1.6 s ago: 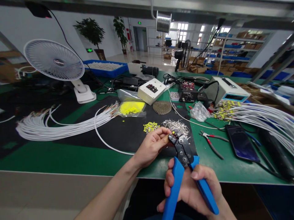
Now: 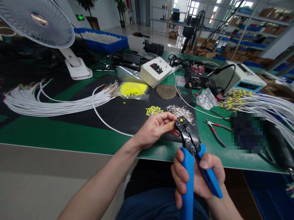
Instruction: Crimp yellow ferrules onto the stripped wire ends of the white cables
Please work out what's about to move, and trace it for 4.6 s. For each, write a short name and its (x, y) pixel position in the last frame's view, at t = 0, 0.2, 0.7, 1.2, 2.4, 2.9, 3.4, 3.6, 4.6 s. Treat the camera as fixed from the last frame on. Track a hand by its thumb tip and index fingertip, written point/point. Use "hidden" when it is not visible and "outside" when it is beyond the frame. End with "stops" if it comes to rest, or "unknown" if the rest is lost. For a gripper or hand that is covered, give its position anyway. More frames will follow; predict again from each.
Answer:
blue-handled crimping tool: (194, 153) (194, 154) (195, 152) (194, 155) (199, 147) (199, 147) (208, 134) (207, 134) (201, 126)
white cable with stripped ends: (96, 111) (96, 111) (96, 111) (96, 111) (96, 111) (96, 111) (92, 107) (93, 104) (113, 106)
yellow ferrule: (181, 120) (181, 121) hidden hidden hidden hidden (195, 109) (193, 110) (196, 100)
left hand: (180, 124)/(179, 123) (180, 124)/(179, 123) (177, 119)/(179, 117) (176, 121)/(179, 120) (178, 136)/(181, 122) (197, 159)/(195, 129) (159, 135)/(160, 131) (156, 136)/(157, 137) (180, 142)/(181, 141)
right hand: (202, 163)/(181, 159) (202, 165)/(181, 162) (195, 167)/(186, 151) (212, 168)/(196, 140) (214, 152)/(205, 132) (209, 154)/(207, 132) (201, 146)/(200, 149) (201, 146)/(196, 151) (186, 138)/(183, 139)

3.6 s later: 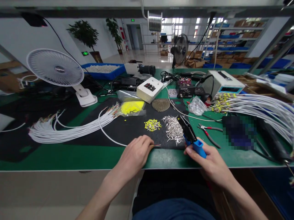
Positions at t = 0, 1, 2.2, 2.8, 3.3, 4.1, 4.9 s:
blue-handled crimping tool: (192, 138) (187, 131) (188, 136) (187, 138) (185, 139) (176, 148) (173, 152)
white cable with stripped ends: (101, 127) (115, 127) (111, 125) (112, 125) (111, 126) (118, 121) (122, 122)
yellow ferrule: (179, 119) (179, 111) (181, 117) (180, 118) (178, 119) hidden hidden
left hand: (153, 146)/(154, 147) (171, 148)/(173, 147) (173, 121)/(173, 122) (173, 121)/(173, 122) (173, 122)/(173, 123) (165, 131)/(167, 132) (161, 136)/(166, 134)
right hand: (187, 149)/(187, 154) (175, 144)/(175, 146) (179, 147)/(181, 152) (179, 148)/(182, 156) (178, 148)/(178, 153) (175, 158)/(177, 139) (175, 161)/(174, 143)

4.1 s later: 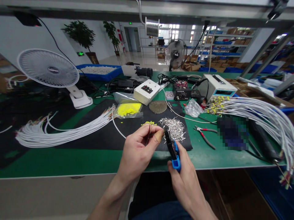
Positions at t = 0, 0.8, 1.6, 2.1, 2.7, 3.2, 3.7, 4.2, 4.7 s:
blue-handled crimping tool: (173, 150) (170, 154) (172, 150) (174, 134) (181, 141) (206, 139) (213, 141) stops
white cable with stripped ends: (115, 124) (123, 124) (116, 126) (105, 133) (98, 137) (113, 135) (115, 133) stops
yellow ferrule: hidden hidden hidden hidden (173, 123) (175, 149) stops
left hand: (162, 133)/(164, 134) (159, 138)/(163, 136) (162, 136)/(165, 137) (166, 120)/(167, 123) (172, 124)/(174, 124) (173, 150)/(174, 149) (164, 139)/(163, 140) (151, 134)/(152, 133) (153, 133)/(153, 135)
right hand: (172, 160)/(174, 141) (172, 163)/(171, 145) (172, 157)/(169, 148) (170, 138)/(171, 142) (175, 150)/(174, 140) (198, 142)/(195, 134) (207, 143)/(202, 137) stops

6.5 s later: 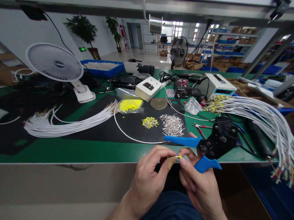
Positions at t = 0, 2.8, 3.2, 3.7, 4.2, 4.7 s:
blue-handled crimping tool: (208, 150) hidden (190, 177) (186, 170) (199, 152) (199, 142)
yellow ferrule: (179, 157) (181, 144) (179, 145) (186, 136) (193, 127) (199, 118)
left hand: (174, 160)/(177, 158) (176, 147)/(178, 144) (172, 145)/(176, 141) (171, 172)/(174, 147) (165, 144)/(167, 140) (165, 145)/(168, 143)

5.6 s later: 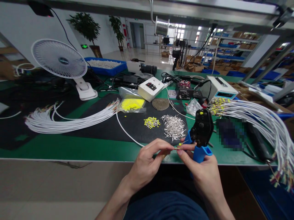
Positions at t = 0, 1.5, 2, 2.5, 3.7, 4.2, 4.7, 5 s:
blue-handled crimping tool: (200, 139) (194, 137) (194, 137) (187, 142) (177, 148) (173, 150) stops
white cable with stripped ends: (122, 126) (118, 126) (119, 126) (114, 123) (117, 122) (121, 122) stops
yellow ferrule: (180, 145) (175, 139) (171, 127) (166, 111) hidden hidden hidden hidden
yellow ferrule: (202, 113) (195, 111) (195, 111) (182, 120) hidden hidden hidden hidden
left hand: (168, 152)/(174, 151) (174, 151)/(169, 148) (173, 147)/(173, 145) (168, 125)/(169, 120) (162, 131)/(164, 128) (162, 134)/(164, 133) (162, 137)/(166, 133) (161, 138)/(164, 134)
right hand: (180, 150)/(180, 149) (176, 147)/(175, 146) (178, 146)/(175, 146) (176, 149)/(176, 158) (176, 156)/(181, 138) (176, 160)/(176, 141) (176, 160)/(174, 140) (176, 161)/(176, 138)

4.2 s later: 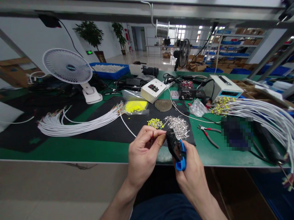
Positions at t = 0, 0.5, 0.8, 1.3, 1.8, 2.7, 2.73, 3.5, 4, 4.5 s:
blue-handled crimping tool: (177, 152) (178, 152) (177, 152) (177, 154) (178, 154) (182, 142) (182, 142) (187, 150) (220, 157) (225, 160)
white cable with stripped ends: (125, 124) (126, 124) (125, 123) (126, 124) (126, 123) (120, 128) (120, 128) (121, 129) (122, 130) (123, 128)
yellow ferrule: hidden hidden hidden (161, 130) (163, 131) hidden hidden hidden (178, 139) (179, 146)
yellow ferrule: hidden hidden hidden hidden hidden hidden hidden (179, 128) (180, 141) (182, 147)
left hand: (165, 136)/(167, 134) (166, 139)/(169, 135) (164, 139)/(167, 136) (165, 142)/(168, 138) (166, 142)/(170, 139) (172, 132)/(175, 129) (173, 132)/(176, 129) (177, 133)/(179, 129) (176, 142)/(179, 140) (157, 132)/(160, 131)
right hand: (180, 162)/(180, 142) (180, 162)/(178, 141) (180, 162)/(179, 139) (179, 160)/(180, 140) (178, 160)/(177, 145) (175, 145)/(176, 148) (175, 144)/(176, 148) (181, 155)/(180, 141) (206, 157)/(201, 146) (213, 162)/(208, 149)

